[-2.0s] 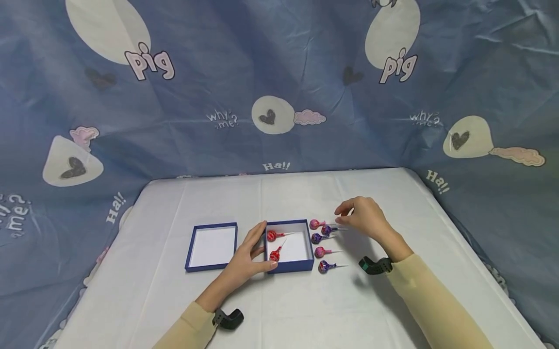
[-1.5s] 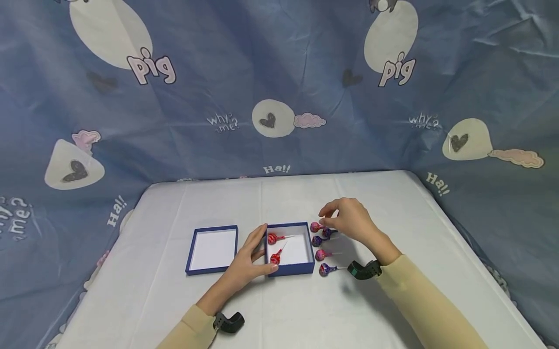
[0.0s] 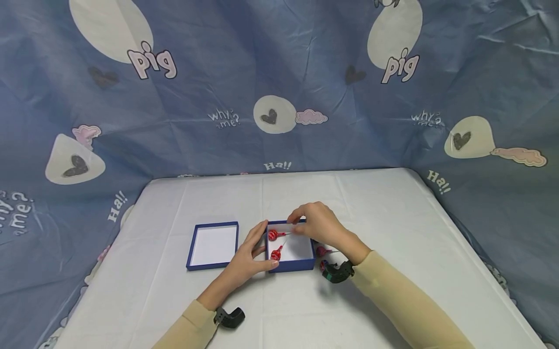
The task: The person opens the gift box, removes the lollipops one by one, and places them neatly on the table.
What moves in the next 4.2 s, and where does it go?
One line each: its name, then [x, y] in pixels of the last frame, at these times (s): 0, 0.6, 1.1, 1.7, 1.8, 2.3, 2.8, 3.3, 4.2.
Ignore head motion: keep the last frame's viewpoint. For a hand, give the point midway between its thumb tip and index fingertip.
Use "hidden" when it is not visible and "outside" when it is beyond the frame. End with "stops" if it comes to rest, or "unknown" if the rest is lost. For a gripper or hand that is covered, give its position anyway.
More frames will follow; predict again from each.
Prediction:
red lollipop: [277, 254] [277, 254] [277, 254] [277, 255] [276, 255] [276, 255] [276, 252] [277, 246] [289, 229]
right hand: [284, 226] [275, 237] [274, 243] [276, 249] [275, 250] [275, 252] [277, 248] [278, 242] [291, 230]

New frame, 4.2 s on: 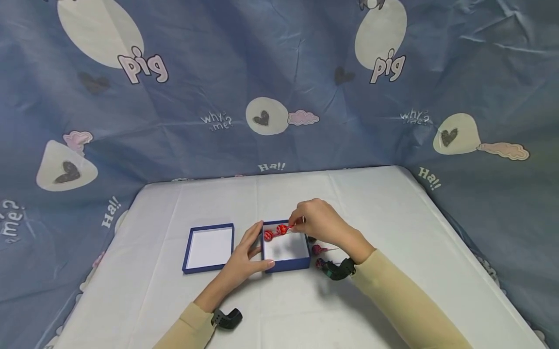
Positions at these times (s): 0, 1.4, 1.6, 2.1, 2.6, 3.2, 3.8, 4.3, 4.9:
red lollipop: [283, 229] [319, 223] [322, 224] [329, 232] [329, 238] stops
right hand: [285, 229] [320, 222] [324, 224] [331, 232] [330, 238] stops

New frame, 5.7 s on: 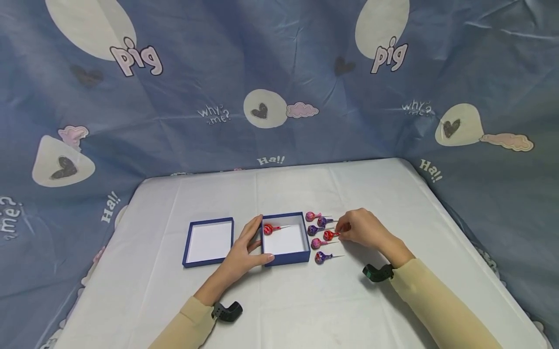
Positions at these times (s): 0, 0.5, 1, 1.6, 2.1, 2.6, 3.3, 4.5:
red lollipop: [269, 229] [269, 229] [269, 229] [269, 229] [269, 229] [269, 229] [269, 229] [271, 242]
right hand: [332, 234] [332, 224] [315, 218] [287, 223] [278, 225] [273, 228] [268, 233] [272, 240]

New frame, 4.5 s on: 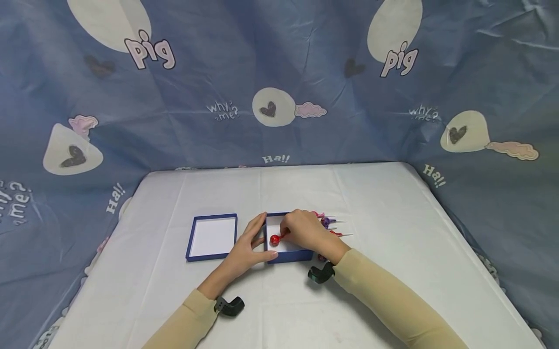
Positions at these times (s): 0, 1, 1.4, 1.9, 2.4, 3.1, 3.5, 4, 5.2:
red lollipop: [275, 239] [278, 230] [282, 223] [293, 219] [311, 220] [325, 225] [332, 234] [336, 239] [338, 249]
right hand: [276, 238] [280, 229] [285, 224] [296, 219] [313, 220] [327, 226] [333, 232] [337, 239] [340, 250]

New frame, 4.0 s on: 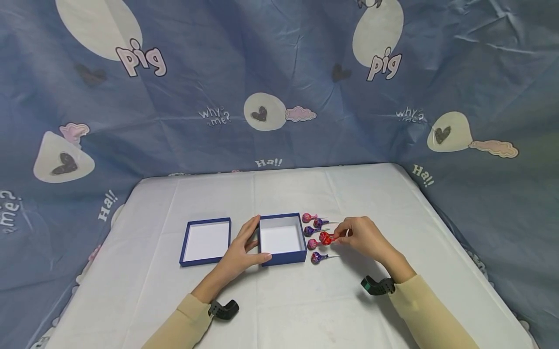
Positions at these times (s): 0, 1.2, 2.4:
right hand: [329, 240] [332, 250] [332, 251]

